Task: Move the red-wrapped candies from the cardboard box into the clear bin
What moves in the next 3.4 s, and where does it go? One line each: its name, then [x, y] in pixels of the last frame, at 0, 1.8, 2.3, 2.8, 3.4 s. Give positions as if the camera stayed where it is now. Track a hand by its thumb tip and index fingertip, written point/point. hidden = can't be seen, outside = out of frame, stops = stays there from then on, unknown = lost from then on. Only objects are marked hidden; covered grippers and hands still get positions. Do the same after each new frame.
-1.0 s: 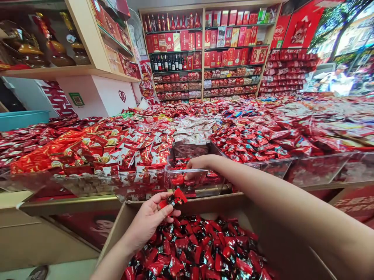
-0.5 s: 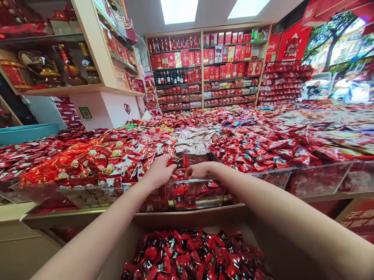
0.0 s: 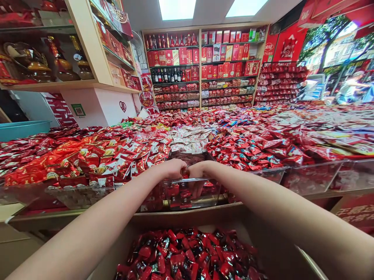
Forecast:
red-wrapped candy: hidden hidden hidden [189, 245] [191, 233]
right hand: [182, 191]/[184, 192] [204, 271]/[196, 266] unknown

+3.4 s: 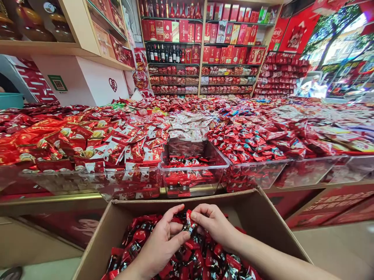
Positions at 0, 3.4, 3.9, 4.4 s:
right hand: [192, 215]/[193, 223] [166, 196]/[168, 198] unknown

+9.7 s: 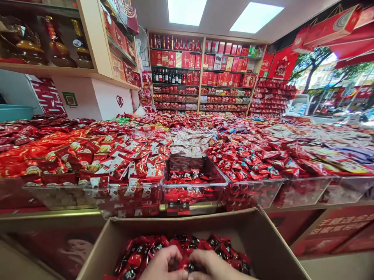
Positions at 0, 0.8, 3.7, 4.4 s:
red-wrapped candy: [188, 266] [187, 254] hidden hidden
left hand: [192, 267]/[182, 264] [190, 262]/[184, 261] outside [187, 251]/[181, 249]
right hand: [188, 275]/[187, 270] [191, 275]/[189, 258] [192, 190]/[196, 189] [191, 241]/[191, 238]

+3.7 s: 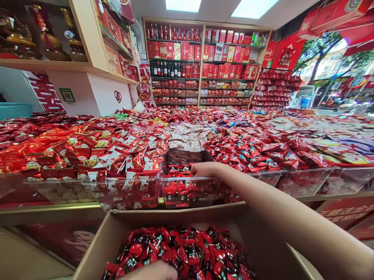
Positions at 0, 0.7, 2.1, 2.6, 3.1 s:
left hand: [180, 276]/[176, 277] [183, 242]/[178, 240] unknown
right hand: [189, 184]/[193, 183] [187, 232]/[187, 230] [191, 193]/[194, 186] [192, 194]/[193, 186] [186, 167]/[188, 169]

